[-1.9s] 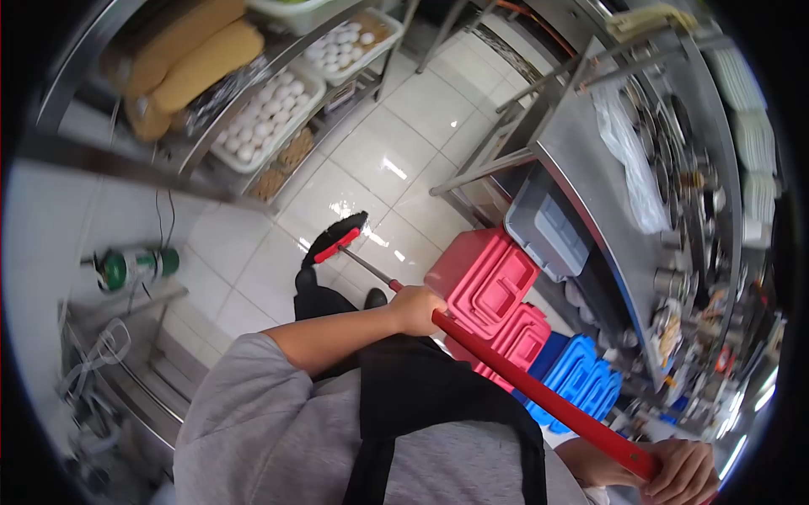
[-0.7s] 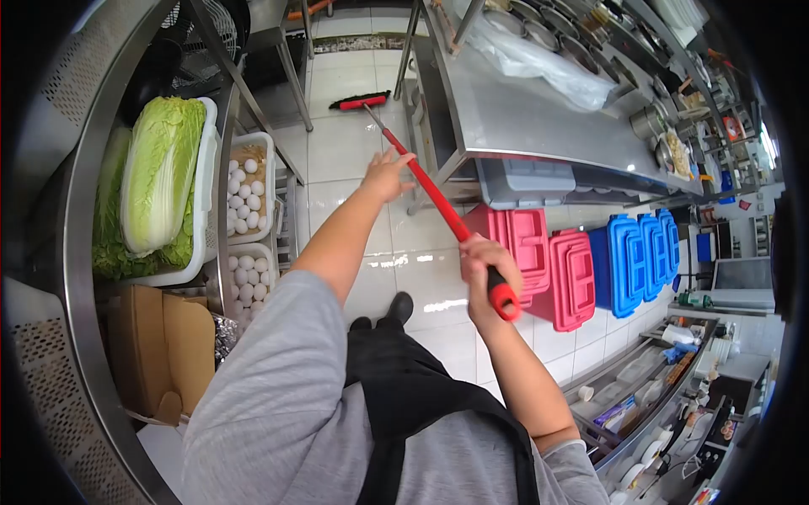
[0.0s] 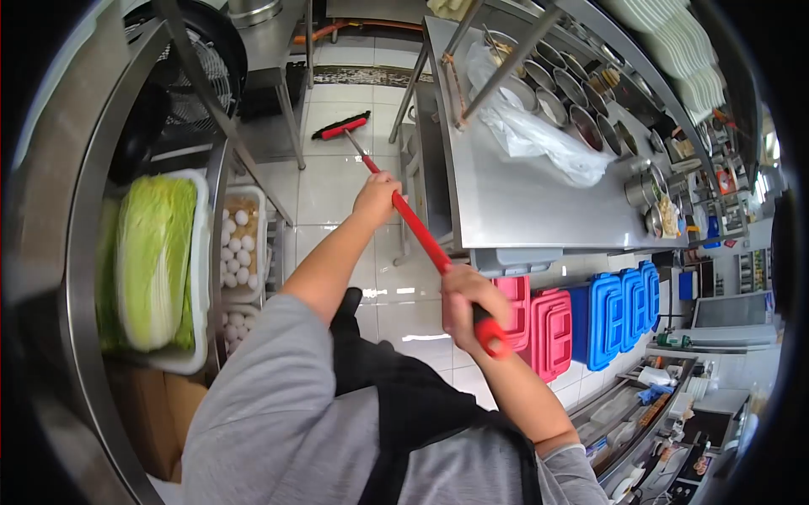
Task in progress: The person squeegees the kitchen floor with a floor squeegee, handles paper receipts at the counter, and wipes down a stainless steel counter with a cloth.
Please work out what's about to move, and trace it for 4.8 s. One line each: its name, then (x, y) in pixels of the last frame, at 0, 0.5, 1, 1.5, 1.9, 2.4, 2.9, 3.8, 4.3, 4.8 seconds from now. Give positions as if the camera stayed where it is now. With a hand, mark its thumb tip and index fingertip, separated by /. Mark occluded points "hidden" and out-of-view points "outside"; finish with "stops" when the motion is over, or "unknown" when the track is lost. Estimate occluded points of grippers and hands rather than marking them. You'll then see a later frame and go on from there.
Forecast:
red-handled floor squeegee: (375, 172) (351, 87) (360, 147) (343, 131) (380, 129) (367, 88) (390, 100) (520, 497) (592, 460) (626, 458)
left hand: (402, 199)/(396, 199) (364, 123)/(363, 115) (403, 206)/(391, 199) (375, 167)/(365, 173) (438, 176)/(424, 183) (405, 130)/(401, 116) (415, 154)/(412, 142) outside (557, 466)/(564, 464) (589, 486)/(593, 479)
right hand: (456, 298)/(459, 303) (385, 132)/(388, 132) (716, 184)/(699, 219) (570, 74)/(587, 110) unknown

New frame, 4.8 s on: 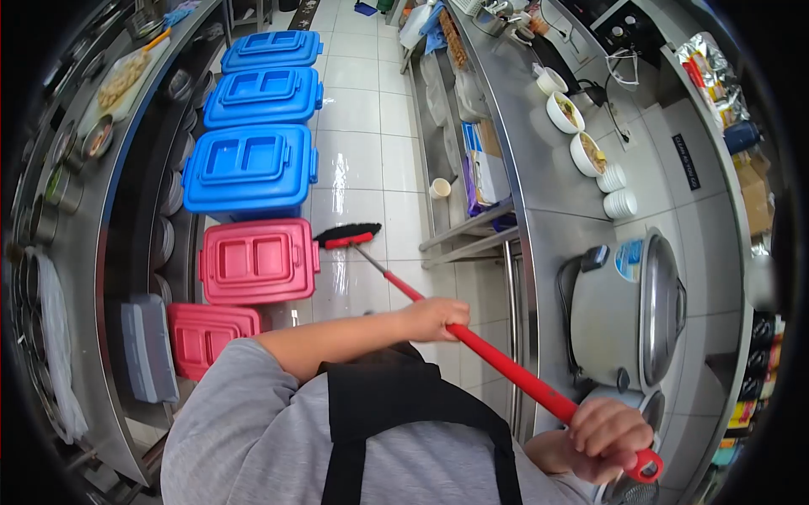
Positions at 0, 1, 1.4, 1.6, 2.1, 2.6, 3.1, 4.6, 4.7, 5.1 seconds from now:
red-handled floor squeegee: (407, 289) outside outside outside outside outside outside outside stops
left hand: (463, 338)/(451, 326) (407, 37)/(402, 37) (463, 25)/(461, 24) (447, 13)/(440, 12) outside outside outside unknown
right hand: (629, 461)/(609, 446) (440, 3)/(439, 5) outside outside outside outside outside outside outside outside

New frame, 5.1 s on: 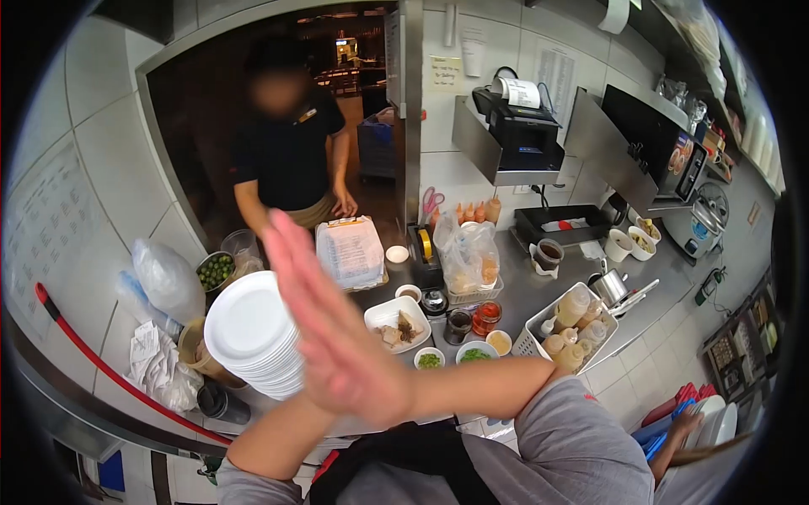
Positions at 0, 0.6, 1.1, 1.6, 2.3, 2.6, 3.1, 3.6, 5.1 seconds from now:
white printed receipt: (521, 92) (521, 92) (522, 92) (439, 163) (428, 178) (432, 160) (377, 152) (348, 207) (178, 460)
curled white printed receipt: hidden hidden hidden hidden (397, 123) (407, 64) (336, 86) (352, 142) (171, 484)
white printed receipt: hidden hidden hidden hidden (460, 108) (513, 113) outside outside hidden
left hand: (324, 369)/(318, 276) (503, 143)/(473, 69) (482, 149)/(467, 89) (441, 139)/(436, 136) (381, 130)/(418, 141) (426, 85)/(440, 96) (373, 103)/(353, 102) (355, 169)/(336, 144) (181, 483)/(165, 478)
right hand: (328, 364)/(305, 259) (466, 107)/(412, 51) (536, 84)/(551, 74) (489, 93)/(494, 76) (479, 110)/(476, 87) (514, 120)/(504, 104) outside outside/(478, 16) outside

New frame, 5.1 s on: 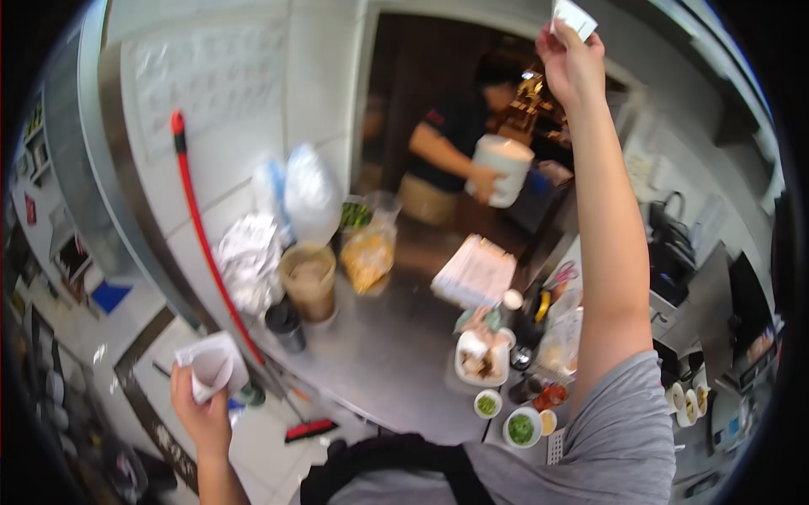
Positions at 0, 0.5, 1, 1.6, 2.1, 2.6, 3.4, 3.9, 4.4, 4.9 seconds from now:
white printed receipt: (225, 353) (224, 352) (270, 345) (271, 342) (254, 324) (248, 329) (199, 317) (227, 306) (250, 289) (361, 256)
curled white printed receipt: (209, 375) (212, 355) (268, 360) (258, 352) (236, 314) (233, 307) (221, 311) (117, 327) (83, 419) (93, 450)
small white order receipt: (573, 18) (354, 247) (365, 318) (350, 336) (256, 224) (254, 235) stops
left hand: (221, 380)/(207, 366) (222, 362)/(215, 352) (271, 366)/(267, 355) (265, 356)/(260, 347) (250, 319)/(249, 317) (242, 318)/(241, 317) (205, 324)/(208, 316) (109, 339)/(110, 330) (83, 423)/(76, 425) (93, 452)/(88, 452)
right hand: (554, 23)/(568, 17) (366, 257)/(378, 238) (384, 328)/(396, 311) (373, 346)/(361, 339) (247, 232)/(253, 229) (232, 261)/(241, 245) (225, 310)/(224, 296) (237, 302)/(231, 300) (262, 301)/(255, 267) (367, 256)/(374, 236)

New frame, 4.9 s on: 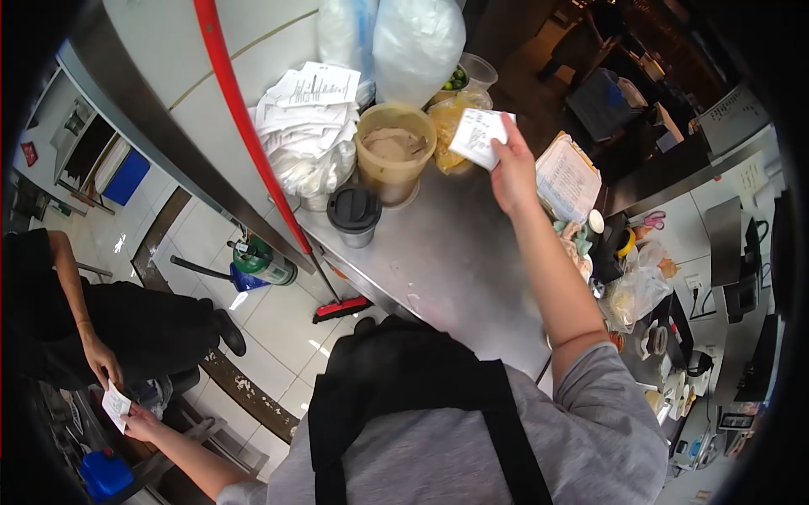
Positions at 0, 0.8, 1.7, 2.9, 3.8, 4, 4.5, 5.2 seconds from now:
black pen: hidden hidden hidden hidden (351, 368) (351, 368) (351, 368) (373, 370)
left hand: (119, 410)/(114, 411) (277, 386)/(269, 374) (331, 276)/(324, 269) (363, 464)/(365, 466) (346, 435)/(346, 433) (358, 437)/(360, 435) (369, 387)/(363, 380) (384, 383)/(375, 373)
right hand: (492, 140)/(500, 114) (466, 59)/(471, 56) (462, 360)/(451, 336) (488, 322)/(484, 294) (470, 334)/(458, 311) (469, 334)/(455, 311) (490, 330)/(502, 329) (479, 332)/(482, 335)

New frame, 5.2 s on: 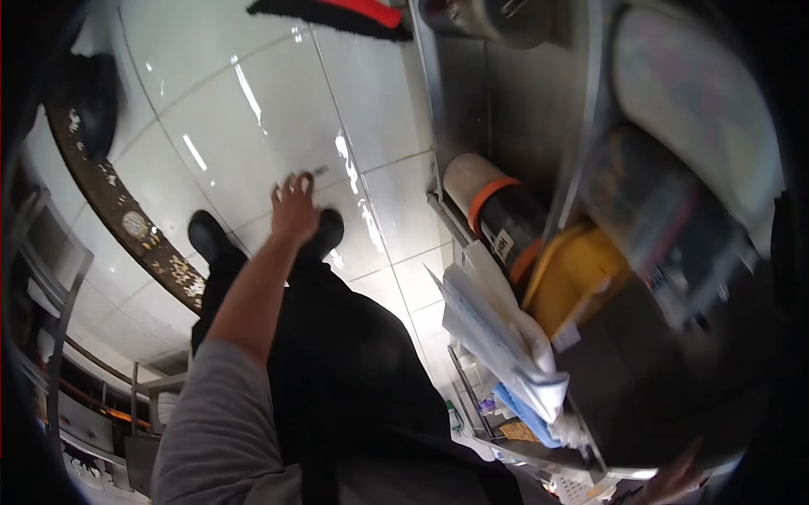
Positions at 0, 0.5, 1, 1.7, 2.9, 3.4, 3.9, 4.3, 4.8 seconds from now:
black pen: (310, 175) outside outside (647, 440) stops
left hand: (316, 209)/(308, 179) outside outside unknown

